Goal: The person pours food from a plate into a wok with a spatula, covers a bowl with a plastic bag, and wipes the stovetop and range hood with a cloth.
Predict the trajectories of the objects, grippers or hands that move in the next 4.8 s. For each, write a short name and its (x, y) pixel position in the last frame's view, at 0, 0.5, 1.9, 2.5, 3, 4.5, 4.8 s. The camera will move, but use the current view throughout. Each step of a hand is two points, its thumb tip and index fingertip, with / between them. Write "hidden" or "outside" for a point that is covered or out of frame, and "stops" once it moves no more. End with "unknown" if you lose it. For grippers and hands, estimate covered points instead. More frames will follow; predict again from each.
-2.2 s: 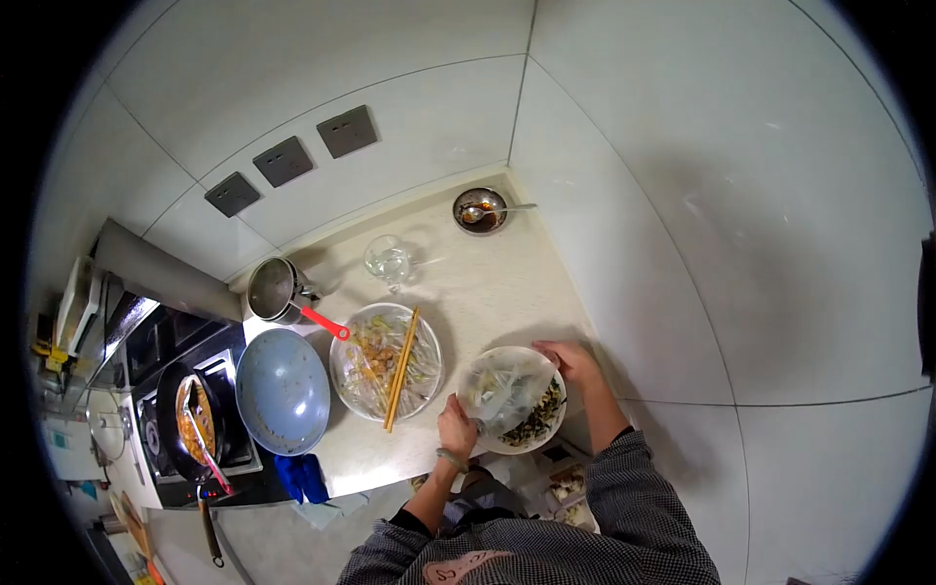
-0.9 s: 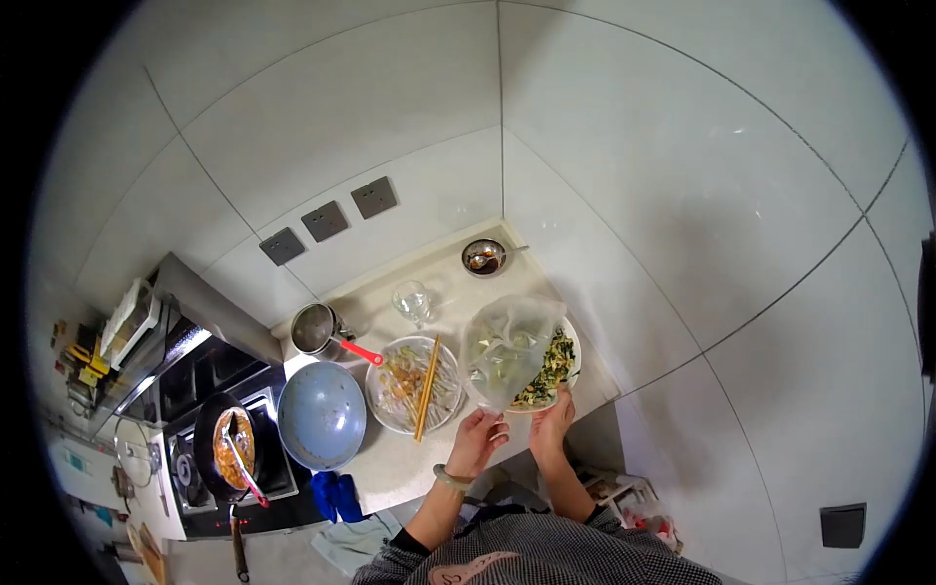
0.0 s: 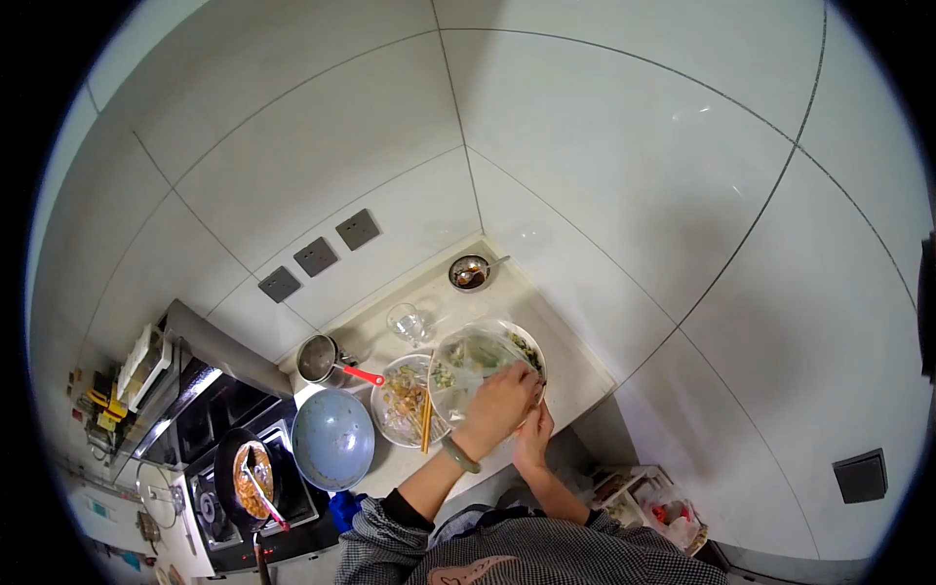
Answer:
white bowl of chopped greens: (493, 371) (486, 388) (512, 407) (517, 391) stops
clear plastic bag: (477, 369) (477, 391) (512, 405) (516, 388) stops
large blue plate: (333, 439) (333, 439) (333, 439) (333, 439) (333, 439) (333, 439) (328, 460)
blue cloth: (345, 509) (345, 509) (345, 509) (345, 509) (345, 509) (339, 568) (325, 579)
left hand: (532, 391)/(533, 382) (434, 401)/(434, 390) (467, 410)/(483, 409) (488, 402)/(489, 412) (516, 443)/(521, 429) (339, 571)/(331, 565) (325, 581)/(320, 575)
right hand: (531, 404)/(527, 388) (535, 407)/(523, 402) (551, 369)/(556, 381) (560, 373)/(561, 384) (561, 374)/(557, 384) (360, 464)/(365, 459) (366, 489)/(368, 484)

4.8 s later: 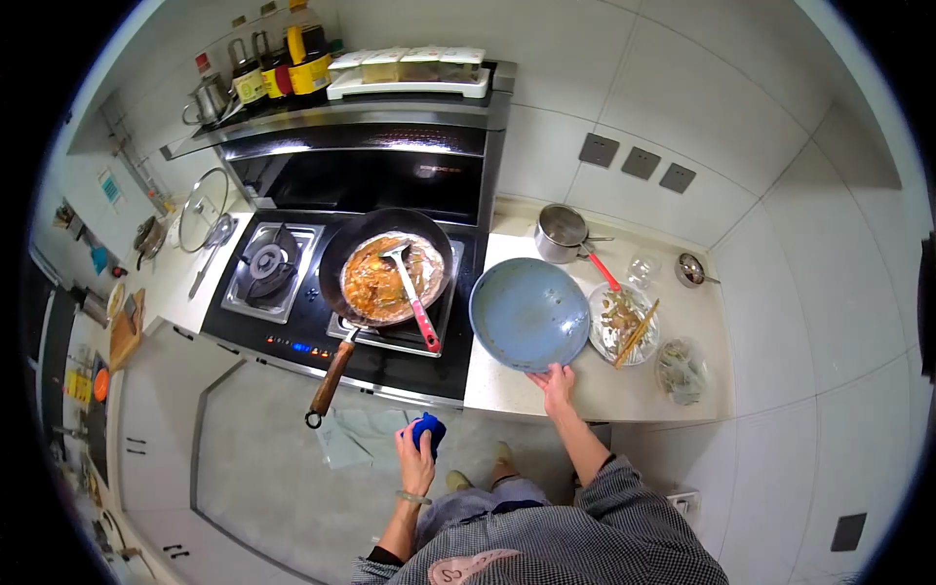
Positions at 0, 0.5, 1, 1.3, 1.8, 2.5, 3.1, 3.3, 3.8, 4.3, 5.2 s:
large blue plate: (529, 314) (552, 321) (464, 273) (303, 293) (223, 323) (240, 316) (219, 336) (226, 312) (228, 297) (229, 299) (244, 283)
blue cloth: (429, 431) (477, 398) (528, 360) (517, 343) (471, 234) (430, 391) (469, 343) (474, 253) (481, 254) (478, 224) (517, 233)
left hand: (427, 434)/(420, 423) (500, 360)/(503, 350) (398, 337)/(413, 318) (258, 391)/(265, 369) (201, 404)/(201, 399) (215, 406)/(221, 388) (200, 418)/(206, 406) (205, 385)/(205, 385) (206, 365)/(207, 370) (208, 369)/(207, 375) (217, 351)/(216, 360)
right hand: (553, 365)/(552, 362) (603, 384)/(595, 374) (561, 344)/(549, 339) (493, 370)/(516, 343) (464, 249)/(464, 233) (445, 400)/(430, 391) (465, 352)/(455, 336) (472, 259)/(468, 243) (487, 263)/(473, 251) (485, 236)/(476, 230) (523, 240)/(519, 227)

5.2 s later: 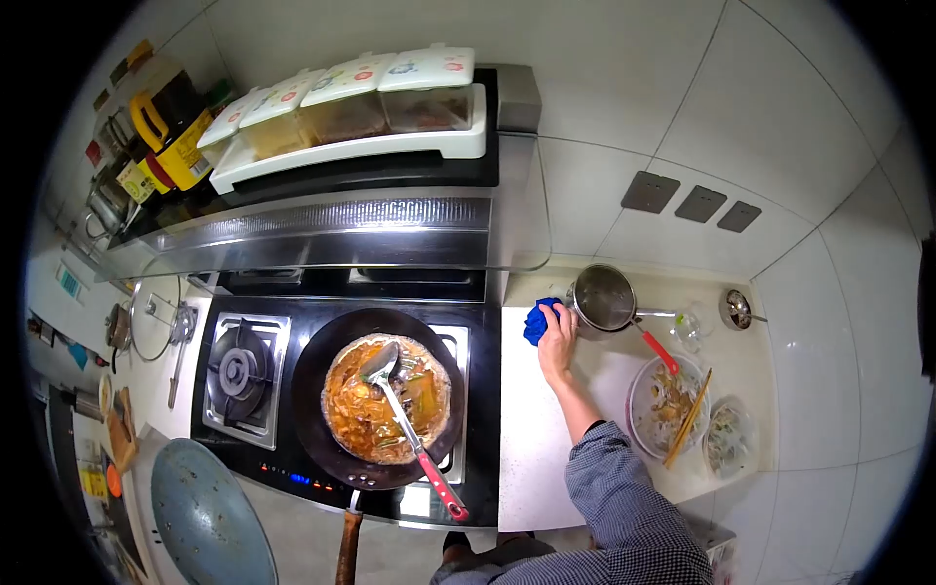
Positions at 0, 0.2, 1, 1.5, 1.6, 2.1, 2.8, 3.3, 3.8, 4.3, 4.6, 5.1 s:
large blue plate: (211, 519) (215, 519) (213, 539) (212, 551) (215, 556) (212, 575) (195, 554) (202, 543) (216, 575) (478, 551) (576, 488) (557, 449)
blue cloth: (543, 319) (555, 323) (516, 464) (487, 544) (494, 508) (486, 515) (406, 254) (471, 331) (423, 542) (556, 549) (620, 542) (624, 542)

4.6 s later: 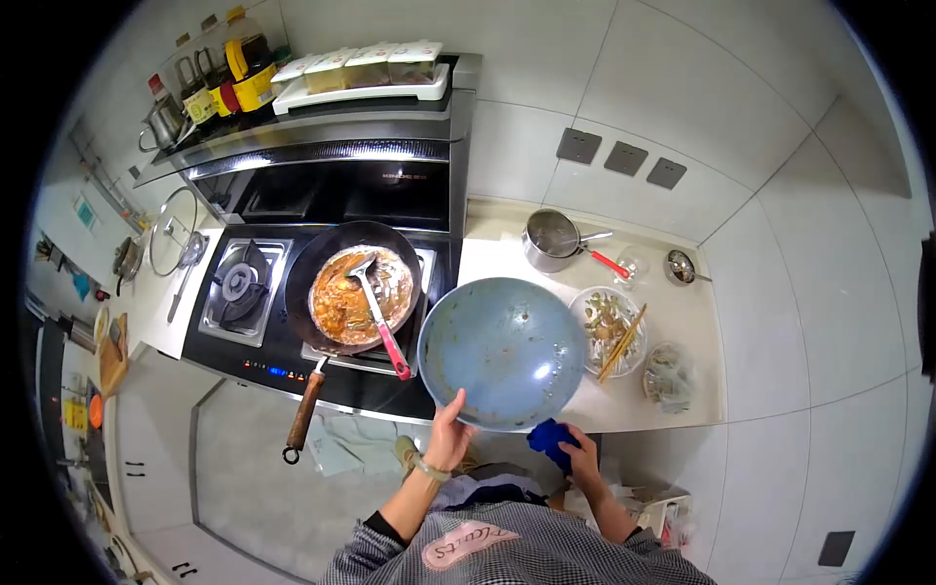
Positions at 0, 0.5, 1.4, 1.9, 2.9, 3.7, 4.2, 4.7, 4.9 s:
blue cloth: (553, 442) (552, 429) (381, 390) (261, 304) (281, 293) (282, 309) (273, 337) (218, 343) (232, 342)
metal spatula with red handle: (379, 314) (379, 314) (379, 314) (379, 314) (379, 314) (377, 329) (463, 375) (478, 382) (478, 385)
left hand: (459, 395)/(461, 380) (467, 372)/(459, 365) (402, 405)/(402, 383) (271, 313)/(273, 292) (287, 308)/(296, 287) (293, 322)/(295, 297) (282, 352)/(284, 328) (229, 342)/(224, 326) (245, 333)/(243, 324)
right hand: (559, 446)/(556, 428) (562, 436)/(558, 412) (427, 420)/(418, 421) (373, 444)/(369, 440) (354, 356)/(364, 333) (359, 390)/(373, 383) (451, 427)/(442, 421) (478, 433)/(455, 421) (465, 482)/(448, 470)

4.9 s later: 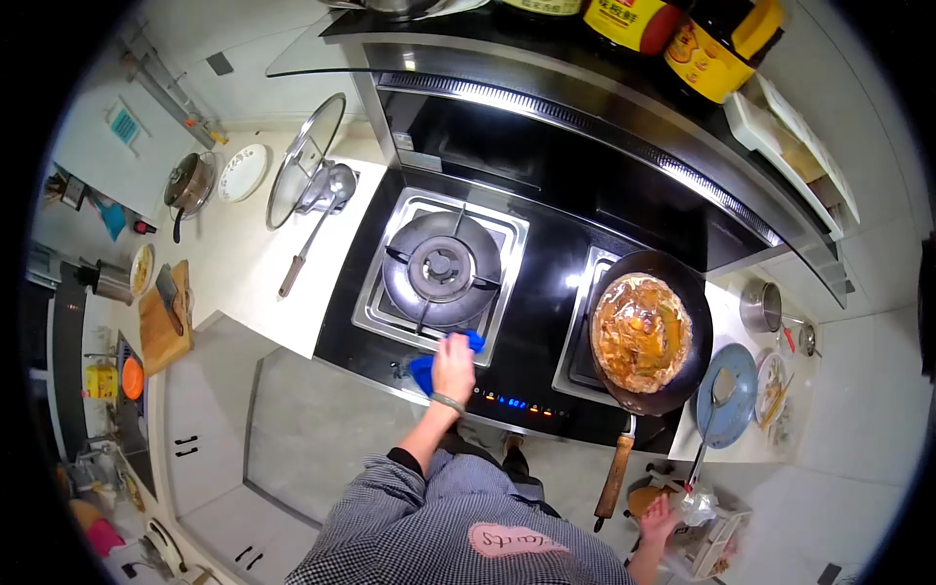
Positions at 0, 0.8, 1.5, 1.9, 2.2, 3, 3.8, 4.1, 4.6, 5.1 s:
blue cloth: (445, 361) (319, 306) (401, 190) (478, 201) (576, 239) (547, 313) (563, 384) (537, 372) (461, 390) (394, 200)
left hand: (471, 353)/(464, 337) (328, 312)/(307, 296) (399, 194)/(399, 185) (495, 206)/(494, 203) (586, 255)/(603, 239) (562, 334)/(578, 314) (588, 408)/(599, 389) (555, 393)/(568, 368) (472, 409)/(477, 382) (391, 213)/(392, 202)

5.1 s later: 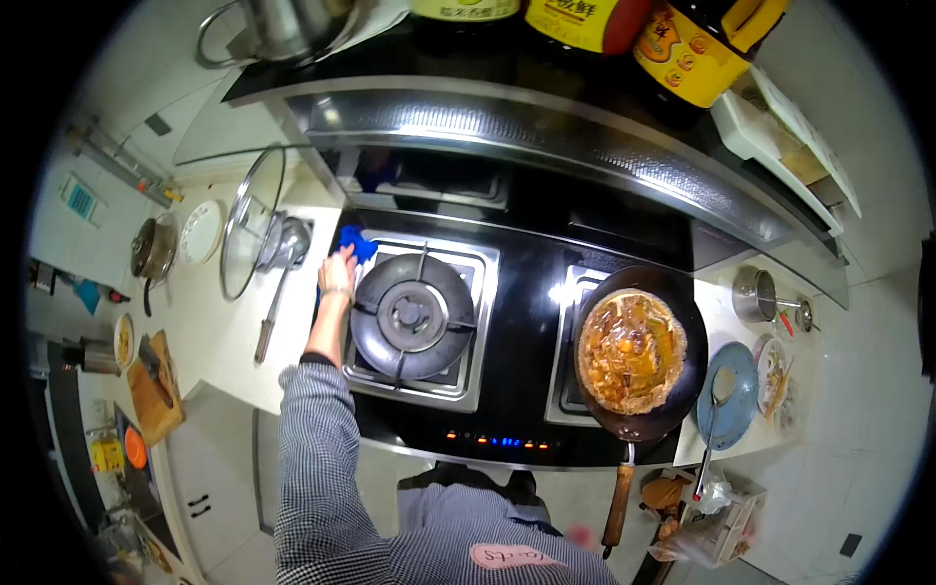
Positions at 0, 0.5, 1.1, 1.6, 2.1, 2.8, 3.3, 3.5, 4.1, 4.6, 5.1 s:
blue cloth: (352, 247) (569, 247) (588, 264) (512, 424) (503, 243) (606, 212) (649, 228) (606, 243) (707, 235) (569, 262) (509, 462)
left hand: (352, 261)/(350, 249) (585, 258)/(590, 251) (584, 274)/(607, 265) (513, 445)/(539, 429) (486, 246)/(508, 227) (588, 213)/(622, 222) (630, 234)/(659, 241) (597, 232)/(621, 243) (685, 227)/(705, 241) (555, 278)/(580, 269) (508, 474)/(532, 467)
right hand: (575, 528)/(567, 527) (570, 528)/(560, 528) (569, 524)/(557, 525) (554, 534)/(540, 537) (550, 525)/(540, 524) (539, 523)/(538, 521) (545, 517)/(539, 515) (548, 514)/(541, 513) (551, 513)/(540, 512) (556, 525)/(542, 525) (559, 535)/(543, 534)

